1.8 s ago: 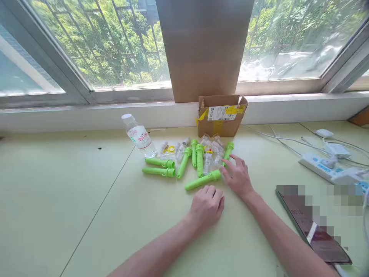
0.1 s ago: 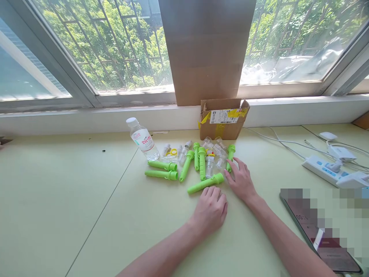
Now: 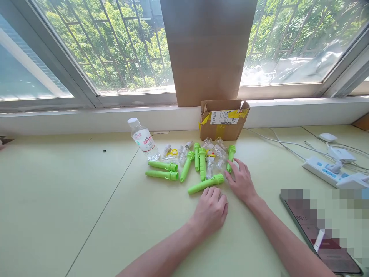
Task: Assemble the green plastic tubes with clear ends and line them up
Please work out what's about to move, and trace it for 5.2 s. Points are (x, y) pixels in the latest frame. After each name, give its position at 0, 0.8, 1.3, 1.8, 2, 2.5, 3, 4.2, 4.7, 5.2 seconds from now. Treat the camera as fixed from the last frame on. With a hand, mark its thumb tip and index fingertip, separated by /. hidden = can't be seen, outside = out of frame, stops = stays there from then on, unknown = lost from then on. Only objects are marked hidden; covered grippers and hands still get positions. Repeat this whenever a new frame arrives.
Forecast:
green plastic tube: (231, 157) (231, 157) (231, 158) (234, 160) (234, 160) (232, 161) (231, 160) (236, 159) (244, 153) (230, 157)
yellow plastic ring: hidden hidden hidden hidden hidden hidden hidden (219, 200) (211, 190) (208, 184)
green plastic tube: (206, 184) (206, 184) (206, 184) (206, 184) (206, 184) (206, 184) (206, 184) (206, 184) (205, 183) (203, 177)
left hand: (226, 204)/(223, 205) (226, 203)/(223, 205) (226, 204)/(223, 205) (227, 204)/(223, 205) (226, 204)/(224, 206) (210, 167)/(208, 168) (211, 155)/(211, 158) (218, 207)/(217, 212) (211, 196)/(210, 200) (209, 189)/(209, 192)
right hand: (227, 171)/(227, 161) (227, 172)/(226, 162) (227, 172)/(226, 165) (230, 171)/(230, 166) (230, 170)/(230, 165) (229, 170)/(229, 163) (229, 170)/(228, 163) (240, 174)/(232, 162) (249, 168)/(246, 156) (239, 175)/(233, 161)

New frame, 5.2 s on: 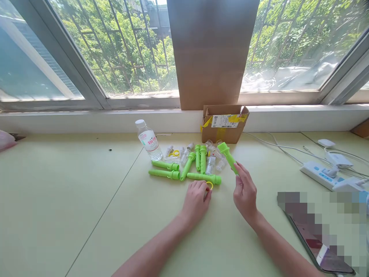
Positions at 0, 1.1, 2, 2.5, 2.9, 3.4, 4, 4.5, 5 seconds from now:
green plastic tube: (230, 159) (230, 185) (218, 194) (217, 197) stops
yellow plastic ring: (209, 185) (206, 186) (200, 184) (200, 187) (201, 189) (204, 186) stops
left hand: (209, 190)/(209, 193) (205, 182)/(206, 183) (200, 177)/(202, 184) (197, 177)/(206, 188) (197, 179)/(210, 189) (202, 182)/(210, 188) (209, 188)/(211, 178) (218, 196)/(211, 176) (216, 196)/(210, 175)
right hand: (239, 177)/(233, 164) (228, 194)/(229, 191) (225, 201)/(220, 195) (226, 203)/(217, 193) (220, 206)/(215, 193) stops

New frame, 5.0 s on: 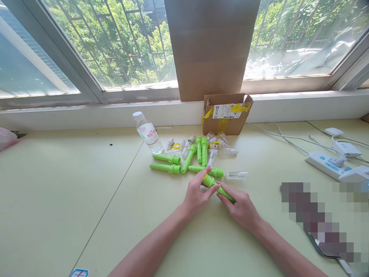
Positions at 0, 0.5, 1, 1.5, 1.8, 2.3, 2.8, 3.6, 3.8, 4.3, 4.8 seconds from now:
left hand: (217, 187)/(211, 167) (217, 186)/(211, 167) (216, 186)/(211, 167) (216, 185)/(211, 168) (216, 183)/(212, 169) (216, 186)/(212, 168) (216, 185)/(210, 169) (214, 181)/(208, 174) (215, 180)/(207, 174) (216, 181)/(206, 176) (215, 182)/(205, 178)
right hand: (221, 196)/(215, 183) (220, 195)/(214, 185) (221, 192)/(214, 187) (219, 196)/(218, 189) (219, 195)/(216, 191) (224, 189)/(216, 190) (227, 184)/(222, 195) (221, 188)/(216, 185) (221, 189)/(216, 188) (220, 191)/(217, 190) (219, 194)/(217, 189)

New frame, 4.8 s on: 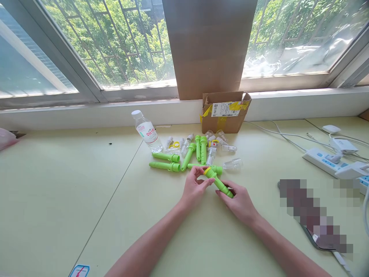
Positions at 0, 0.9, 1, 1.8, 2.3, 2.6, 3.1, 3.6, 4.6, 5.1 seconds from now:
green plastic tube: (219, 183) (223, 188) (225, 189) (226, 190) stops
left hand: (214, 179)/(204, 176) (216, 180)/(205, 176) (216, 181)/(206, 175) (218, 183)/(209, 176) stops
right hand: (218, 191)/(215, 186) (222, 188)/(219, 197) (222, 187)/(218, 195) (224, 186)/(221, 190) (227, 183)/(222, 193) (226, 185)/(222, 191) (224, 186)/(221, 193) (221, 191)/(221, 189) (223, 186)/(216, 191) (226, 183)/(218, 192)

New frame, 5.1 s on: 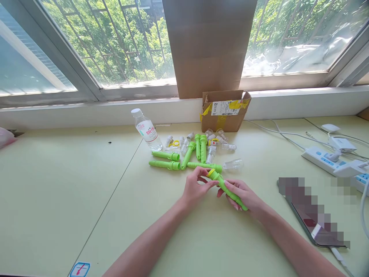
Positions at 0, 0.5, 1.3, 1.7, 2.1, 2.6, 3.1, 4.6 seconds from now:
green plastic tube: (228, 190) (223, 184) (223, 181) stops
right hand: (225, 182)/(218, 191) (220, 187)/(220, 185) (222, 185)/(218, 180) (223, 184)/(219, 180) (224, 182)/(221, 184) (224, 181)/(220, 182) (220, 186)/(218, 179) (224, 185)/(217, 177)

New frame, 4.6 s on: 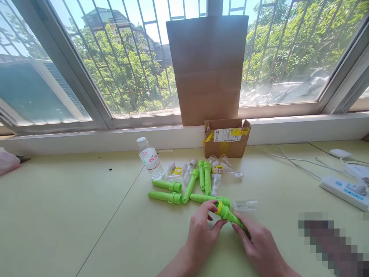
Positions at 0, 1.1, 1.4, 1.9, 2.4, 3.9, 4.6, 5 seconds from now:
right hand: (236, 225)/(227, 213) (234, 227)/(231, 220) (236, 227)/(231, 219) (237, 227)/(233, 221) (237, 225)/(233, 214) (237, 224)/(232, 214) (236, 227)/(230, 218) (236, 223)/(231, 218)

